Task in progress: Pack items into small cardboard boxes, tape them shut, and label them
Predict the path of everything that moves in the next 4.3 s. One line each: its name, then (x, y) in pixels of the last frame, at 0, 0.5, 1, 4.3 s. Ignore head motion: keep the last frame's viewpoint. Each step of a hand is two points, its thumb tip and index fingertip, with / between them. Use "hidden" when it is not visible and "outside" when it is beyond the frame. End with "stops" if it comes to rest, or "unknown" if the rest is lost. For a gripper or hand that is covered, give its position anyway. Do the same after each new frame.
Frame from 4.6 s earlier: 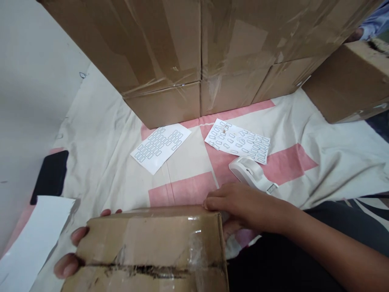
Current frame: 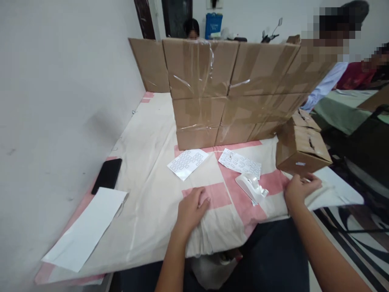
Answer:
teal pack of wet wipes: hidden (176, 114) (176, 114) (269, 188)
left hand: (207, 200)/(206, 191) (186, 189)/(187, 190) (172, 128)/(165, 118) (239, 206)/(230, 174)
right hand: (294, 178)/(309, 174) (175, 151)/(175, 151) (164, 149)/(165, 158) (260, 205)/(258, 201)

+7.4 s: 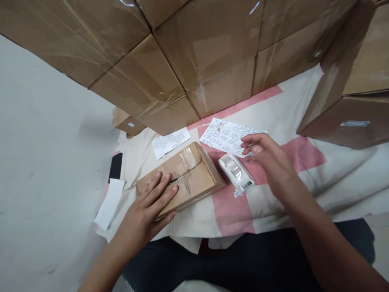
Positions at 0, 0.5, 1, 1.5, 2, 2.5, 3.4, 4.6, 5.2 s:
narrow cardboard box with torn flaps: (179, 178) (168, 182) stops
white tape dispenser: (236, 174) (232, 166) (243, 171) (242, 173) (242, 174) (237, 169) (238, 172) (244, 178) (243, 178)
left hand: (171, 207)/(175, 184) (257, 201)/(258, 176) (259, 180)/(245, 158) (258, 181)/(248, 160) (262, 184)/(246, 161) (248, 181)/(247, 181) (252, 183)/(244, 165) (260, 192)/(246, 163) (256, 193)/(248, 171)
right hand: (250, 148)/(241, 144) (267, 137)/(241, 144) (252, 139)/(244, 142) (241, 153)/(242, 161) (251, 156)/(267, 172) (250, 175)/(250, 181) (250, 181)/(244, 184) (266, 203)/(260, 200) (270, 214)/(267, 214)

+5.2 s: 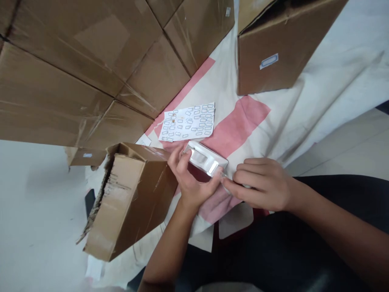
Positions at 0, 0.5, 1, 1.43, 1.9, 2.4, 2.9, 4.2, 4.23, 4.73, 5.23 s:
left hand: (219, 169)/(191, 150) (222, 168)/(186, 144) (222, 170)/(190, 145) (220, 167)/(177, 139) (221, 167)/(175, 141) (214, 164)/(182, 142) (216, 164)/(183, 141) (213, 165)/(184, 145) (213, 165)/(184, 145) (211, 163)/(187, 145) (210, 161)/(187, 145)
right hand: (231, 184)/(228, 185) (231, 188)/(237, 191) (233, 187)/(244, 194) (227, 181)/(242, 189) (229, 180)/(244, 191) (232, 184)/(248, 194) (231, 184)/(248, 193) (226, 182)/(237, 197) (226, 183)/(236, 197) (231, 183)/(239, 199) (217, 184)/(229, 193)

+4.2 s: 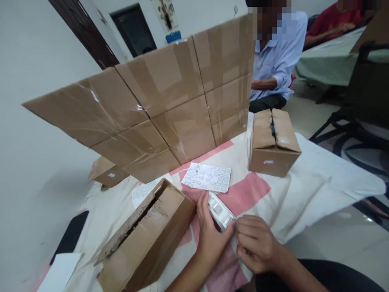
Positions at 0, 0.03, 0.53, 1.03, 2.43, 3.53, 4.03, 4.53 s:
white tape dispenser: (220, 212) (220, 211) (219, 210) (219, 209) hidden (219, 204) (215, 205) (215, 206)
right hand: (240, 239)/(250, 254) (240, 239)/(249, 254) (245, 239)/(252, 257) (235, 237)/(242, 251) (226, 247)/(229, 247) (247, 249)/(240, 248) (250, 243)/(248, 247) (248, 236)/(243, 234)

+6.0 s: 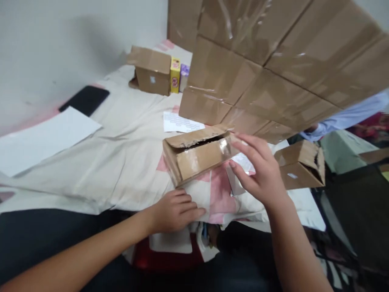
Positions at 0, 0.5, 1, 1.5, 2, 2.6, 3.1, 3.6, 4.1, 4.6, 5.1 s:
narrow cardboard box with torn flaps: (199, 154) (189, 153) (190, 145) (192, 150) stops
strip of clear tape: hidden hidden hidden hidden (192, 227) (191, 214) (193, 203) (193, 207) (185, 197) (190, 208) (190, 205)
left hand: (196, 212)/(203, 212) (193, 210)/(196, 211) (191, 224)/(191, 227) (190, 218)/(187, 222) (189, 230)/(189, 229) (184, 211)/(181, 212) (190, 204)/(187, 208) (188, 206)/(184, 210) (181, 196)/(170, 205) (187, 203)/(178, 209) (186, 203)/(176, 212)
right hand: (228, 166)/(226, 148) (199, 165)/(200, 137) (204, 165)/(208, 144) (225, 173)/(229, 163) (188, 216)/(191, 243) (192, 225)/(193, 212) (195, 205)/(194, 201) (195, 207)/(199, 210) (214, 202)/(215, 206) (190, 211)/(193, 215) (194, 206)/(198, 213)

